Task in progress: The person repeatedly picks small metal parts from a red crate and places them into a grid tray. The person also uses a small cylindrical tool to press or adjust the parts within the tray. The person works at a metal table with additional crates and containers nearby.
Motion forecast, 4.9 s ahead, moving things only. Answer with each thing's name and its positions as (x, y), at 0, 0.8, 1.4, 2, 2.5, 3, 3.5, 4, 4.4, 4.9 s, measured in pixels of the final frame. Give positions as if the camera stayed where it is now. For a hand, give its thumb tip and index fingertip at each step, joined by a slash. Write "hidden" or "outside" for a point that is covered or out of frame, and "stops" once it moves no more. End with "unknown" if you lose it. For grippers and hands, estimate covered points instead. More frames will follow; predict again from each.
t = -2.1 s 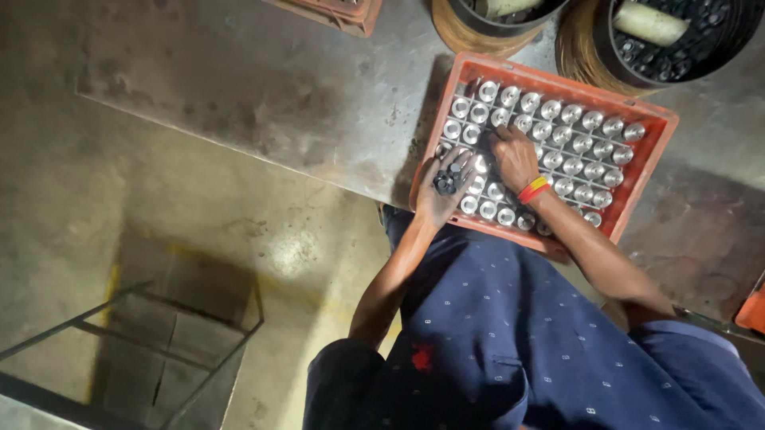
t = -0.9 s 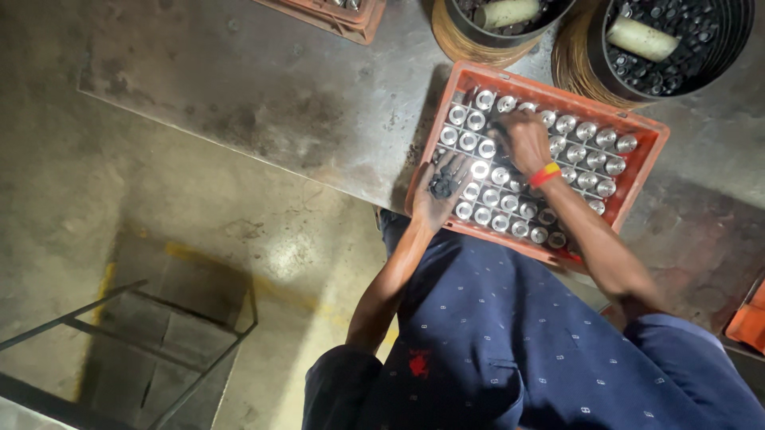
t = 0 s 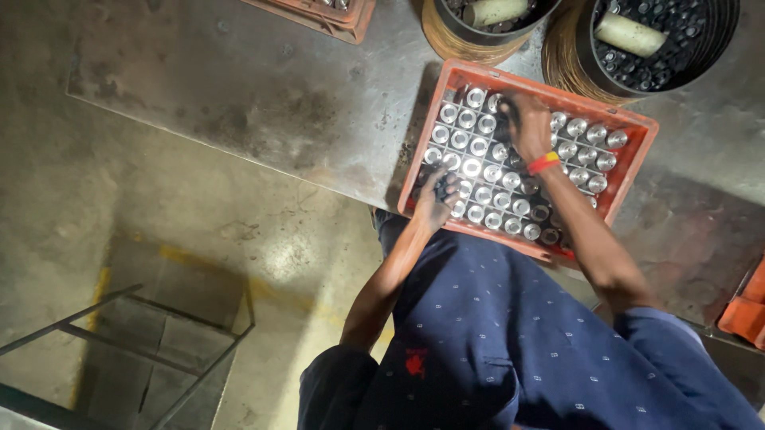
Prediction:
handful of small black parts: (443, 189) (446, 198) (461, 199) (451, 197) (456, 191) (455, 191) (451, 191) (448, 195) (462, 201) (450, 200)
left hand: (443, 166)/(449, 166) (445, 180)/(460, 177) (470, 186)/(474, 175) (449, 175)/(459, 175) (458, 174)/(465, 172) (453, 173)/(460, 167) (450, 164)/(455, 177) (449, 173)/(463, 169) (466, 180)/(474, 181) (455, 177)/(460, 176)
right hand: (504, 101)/(502, 90) (496, 176)/(499, 167) (477, 197)/(474, 183) (499, 163)/(495, 152) (502, 147)/(508, 133) (497, 141)/(507, 126) (506, 125)/(512, 118) (501, 122)/(511, 110) (497, 167)/(497, 164) (513, 127)/(514, 121)

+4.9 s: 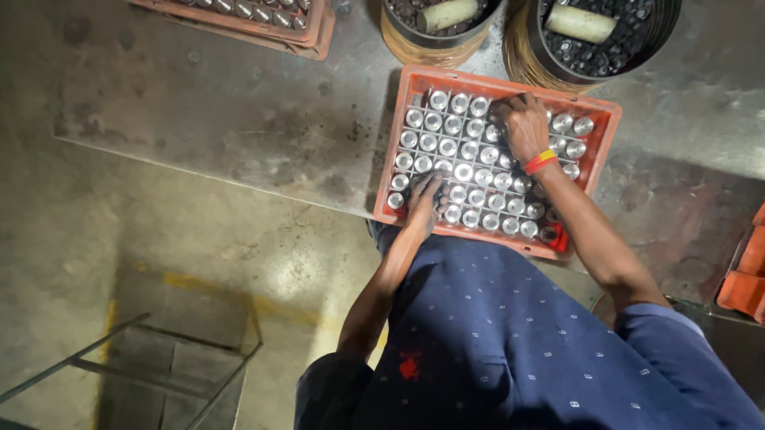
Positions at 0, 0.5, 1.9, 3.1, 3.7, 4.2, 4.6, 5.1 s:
handful of small black parts: (438, 198) (439, 199) (447, 199) (445, 204) (454, 192) (438, 187) (447, 180) (426, 181)
left hand: (440, 175)/(445, 173) (441, 173)/(447, 181) (447, 180)/(457, 175) (447, 182)/(455, 179) (460, 180)/(463, 174) (436, 166)/(442, 170) (453, 163)/(455, 155) (435, 152)/(436, 150)
right hand: (491, 117)/(491, 110) (491, 153)/(491, 147) (489, 152)/(487, 137) (489, 185)/(490, 178) (468, 191)/(470, 170) (500, 143)/(498, 131) (459, 171)/(458, 154) (515, 112)/(506, 94)

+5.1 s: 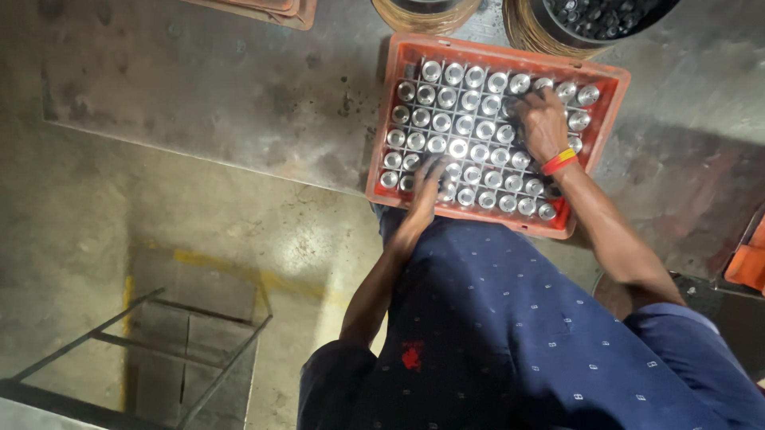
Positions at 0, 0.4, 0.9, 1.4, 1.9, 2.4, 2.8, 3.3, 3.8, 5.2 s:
handful of small black parts: hidden hidden hidden (590, 43) (465, 171) (443, 176) (465, 174) (449, 174) (466, 185) (458, 181)
left hand: (449, 160)/(449, 156) (436, 158)/(438, 152) (428, 159)/(432, 153) (443, 152)/(447, 161) (476, 139)/(494, 143) (441, 150)/(445, 155) (468, 148)/(474, 153) (446, 147)/(455, 159) (467, 155)/(474, 178) (458, 160)/(470, 155)
right hand: (521, 122)/(512, 106) (526, 84)/(524, 70) (527, 33)/(534, 23) outside/(595, 20) (462, 159)/(466, 151) (515, 98)/(507, 87) (474, 150)/(471, 143) (530, 97)/(524, 91) (478, 171)/(477, 160) (512, 144)/(515, 133)

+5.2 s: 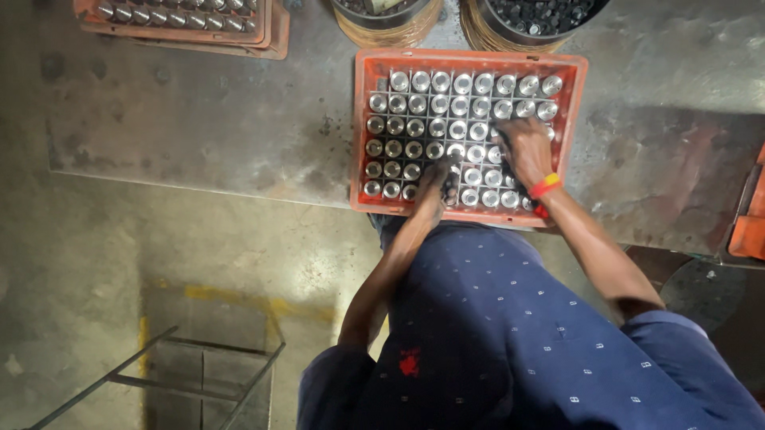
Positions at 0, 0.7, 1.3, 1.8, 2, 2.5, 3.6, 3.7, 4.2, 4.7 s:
handful of small black parts: (449, 185) (455, 188) (455, 189) (449, 186) (465, 190) (456, 192) (458, 179) (459, 176) (458, 184) (465, 184)
left hand: (446, 164)/(458, 157) (455, 169)/(468, 170) (456, 165)/(466, 171) (444, 163)/(452, 168) (476, 178)/(475, 182) (455, 173)/(462, 174) (469, 161)/(472, 168) (464, 159)/(475, 151) (457, 164)/(458, 162) (470, 169)/(472, 163)
right hand: (499, 140)/(500, 128) (495, 160)/(491, 149) (502, 167)/(502, 160) (506, 159)/(511, 149) (480, 188)/(482, 172) (532, 159)/(528, 150) (509, 140)/(510, 125) (502, 145)/(511, 128) (545, 140)/(538, 130) (476, 177)/(474, 163)

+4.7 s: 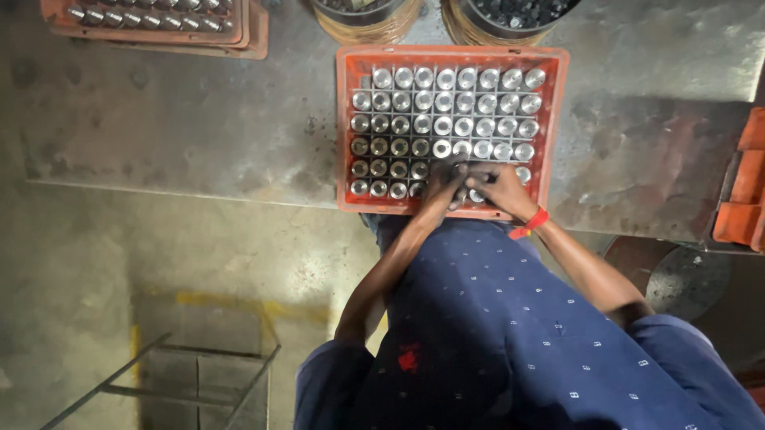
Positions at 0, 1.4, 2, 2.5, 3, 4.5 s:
handful of small black parts: hidden hidden (458, 42) (358, 145) (337, 128) (367, 136)
left hand: (463, 169)/(465, 163) (366, 163)/(361, 161) (337, 137)/(336, 138) (368, 119)/(385, 117) (339, 96)/(351, 98) (367, 113)/(374, 108)

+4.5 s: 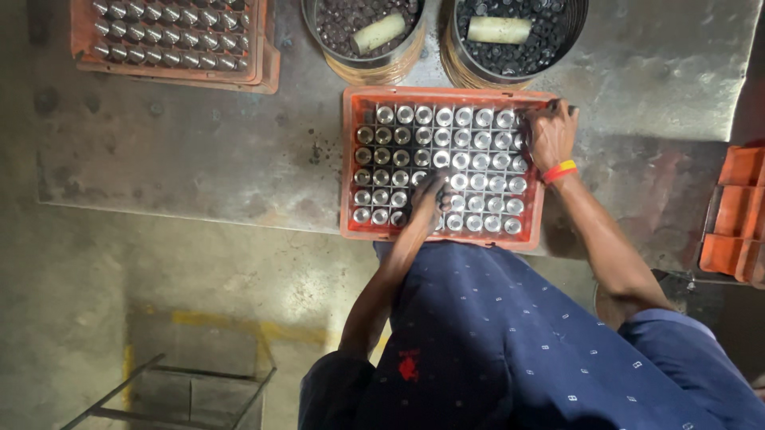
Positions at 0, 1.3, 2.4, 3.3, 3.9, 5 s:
cream cylindrical tool: (500, 30) (500, 30) (501, 35) (547, 230) (539, 224) (552, 177)
left hand: (443, 174)/(450, 168) (445, 192)/(451, 188) (353, 169)/(329, 165) (373, 158)/(367, 165) (373, 159)/(366, 167) (370, 163)/(360, 168)
right hand: (524, 118)/(525, 114) (498, 185)/(484, 185) (484, 62)/(501, 27) (539, 248)/(563, 233) (532, 240)/(548, 229) (542, 200)/(563, 187)

